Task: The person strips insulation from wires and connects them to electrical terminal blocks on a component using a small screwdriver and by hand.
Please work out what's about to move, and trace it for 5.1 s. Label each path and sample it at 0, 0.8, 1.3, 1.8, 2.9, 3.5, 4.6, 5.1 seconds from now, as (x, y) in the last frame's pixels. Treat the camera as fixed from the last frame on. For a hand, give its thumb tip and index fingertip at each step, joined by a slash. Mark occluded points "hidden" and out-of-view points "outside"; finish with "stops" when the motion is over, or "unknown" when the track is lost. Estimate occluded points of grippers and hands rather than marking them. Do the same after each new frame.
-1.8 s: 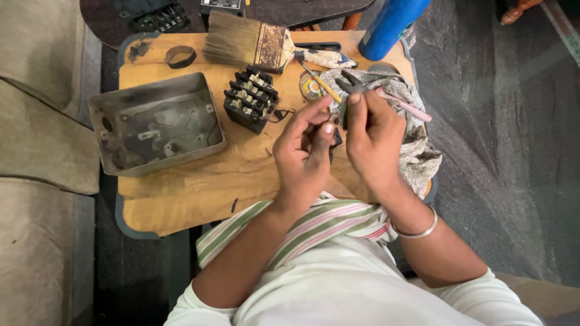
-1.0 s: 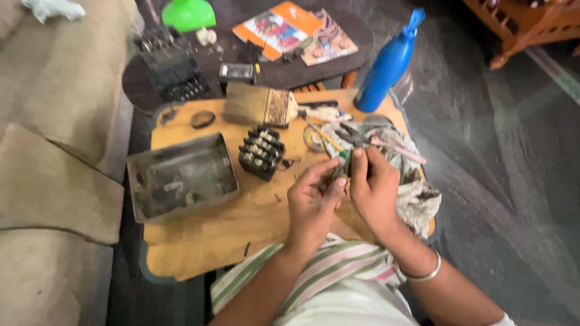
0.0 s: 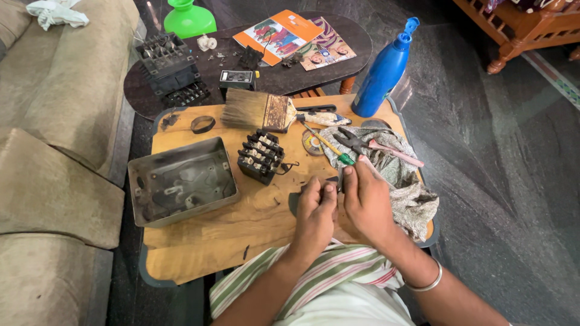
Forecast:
folded dark green sandpaper piece: (342, 179) (335, 189) (341, 180) (339, 191) (329, 195) (336, 180) (336, 191) (336, 199)
right hand: (348, 169)/(352, 177) (342, 178)/(343, 187) (347, 168)/(348, 179) (343, 176)/(347, 189) (333, 174)/(338, 188) (340, 170)/(342, 184) (340, 176)/(341, 191) (340, 186)/(345, 200)

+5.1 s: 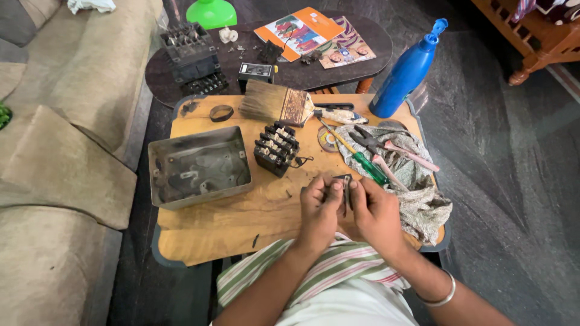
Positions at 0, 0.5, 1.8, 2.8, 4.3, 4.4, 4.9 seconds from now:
folded dark green sandpaper piece: (349, 197) (360, 179) (358, 191) (360, 186) (360, 193) (363, 187) (355, 195)
left hand: (338, 184)/(340, 193) (344, 188)/(346, 196) (351, 190)/(347, 200) (354, 195)/(351, 203) (354, 188)/(352, 197) (358, 193)/(355, 202) (349, 186)/(347, 198)
right hand: (354, 185)/(358, 199) (366, 168)/(364, 185) (365, 178)/(367, 192) (365, 174)/(368, 187) (364, 182)/(363, 193) (367, 175)/(366, 188) (359, 185)/(358, 193)

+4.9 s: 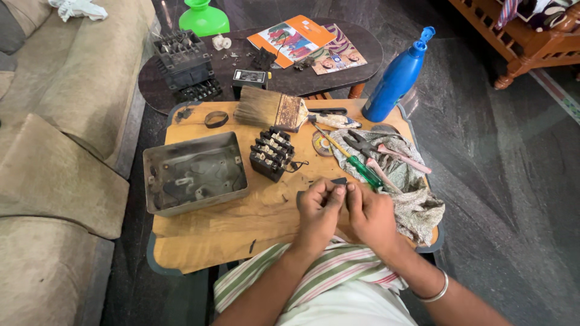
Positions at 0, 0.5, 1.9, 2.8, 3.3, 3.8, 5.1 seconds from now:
folded dark green sandpaper piece: (347, 197) (354, 184) (362, 197) (341, 183) (342, 188) (338, 193) (348, 178)
left hand: (341, 189)/(339, 200) (350, 198)/(347, 208) (330, 187)/(330, 194) (333, 189)/(332, 200) (334, 189)/(331, 200) (328, 185)/(327, 196) (338, 192)/(335, 201)
right hand: (351, 187)/(350, 195) (359, 173)/(358, 191) (370, 183)/(366, 202) (347, 172)/(349, 191) (349, 177)/(350, 195) (343, 180)/(343, 199) (355, 170)/(353, 190)

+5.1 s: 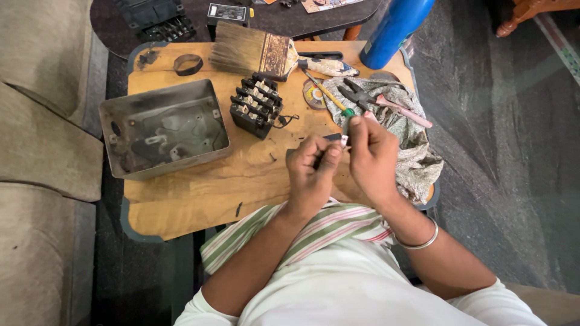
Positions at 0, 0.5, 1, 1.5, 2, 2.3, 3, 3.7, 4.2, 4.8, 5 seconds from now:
folded dark green sandpaper piece: (348, 130) (348, 146) (343, 154) (346, 139) (341, 140) (343, 130) (347, 143) (347, 145) (340, 145) (342, 139) (350, 147)
right hand: (356, 121)/(353, 144) (358, 132)/(353, 153) (351, 141)/(346, 158) (355, 126)/(353, 147) (351, 129)/(352, 150) (351, 123)/(350, 138) (356, 131)/(358, 151) (356, 132)/(354, 150) (349, 133)/(349, 151) (351, 128)/(351, 145) (360, 133)/(353, 150)

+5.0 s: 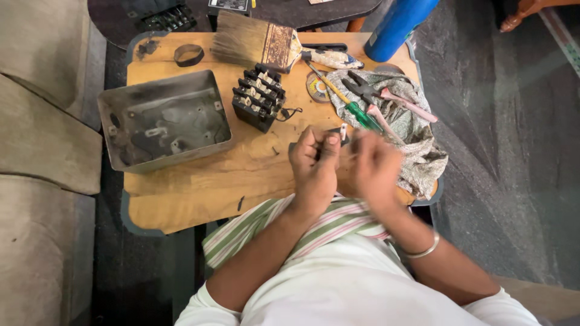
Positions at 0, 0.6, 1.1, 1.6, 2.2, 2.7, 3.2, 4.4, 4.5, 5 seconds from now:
small metal contact strip: (343, 132) (346, 144) (342, 137) hidden hidden hidden hidden (345, 132) (348, 143) (344, 137)
folded dark green sandpaper piece: (353, 143) (349, 133) (347, 135) (347, 134) (349, 139) (351, 135) (351, 133) (346, 152) (350, 131) (347, 132)
right hand: (363, 129)/(355, 146) (362, 120)/(358, 141) (358, 123)/(358, 144) (358, 124)/(359, 145) (357, 125)/(357, 147) (362, 123)/(362, 147) (361, 120)/(359, 146) (352, 138)/(347, 156) (361, 117)/(357, 142) (356, 120)/(354, 144)

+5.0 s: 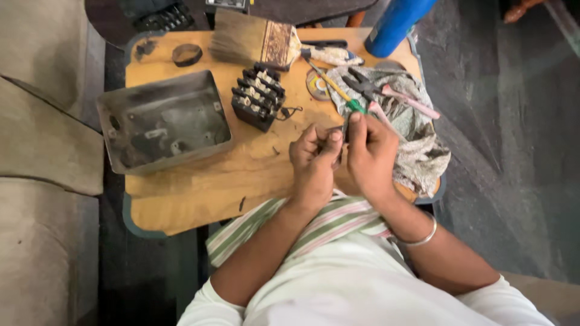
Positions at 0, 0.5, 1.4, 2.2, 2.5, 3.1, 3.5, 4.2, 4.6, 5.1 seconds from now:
small metal contact strip: (343, 132) (343, 131) (343, 129) (344, 137) (344, 130) (344, 132) (350, 132) (350, 139) (350, 138) (359, 147)
folded dark green sandpaper piece: (346, 128) (348, 126) (364, 143) (349, 135) (347, 135) (350, 128) (352, 139) (355, 132) (354, 145) (377, 129)
left hand: (336, 133)/(333, 146) (339, 133)/(333, 147) (331, 133)/(328, 142) (338, 141)/(334, 148) (337, 139)/(335, 146) (338, 138)/(332, 148) (343, 137)/(338, 146) (341, 142)/(338, 150) (341, 143)/(337, 150) (350, 151)/(345, 157)
right hand: (356, 115)/(354, 139) (358, 113)/(357, 140) (372, 124)/(367, 150) (360, 124)/(359, 145) (359, 122)/(360, 146) (359, 119)/(359, 142) (361, 123)/(362, 146) (365, 120)/(364, 142) (362, 131)/(362, 154) (386, 117)/(379, 144)

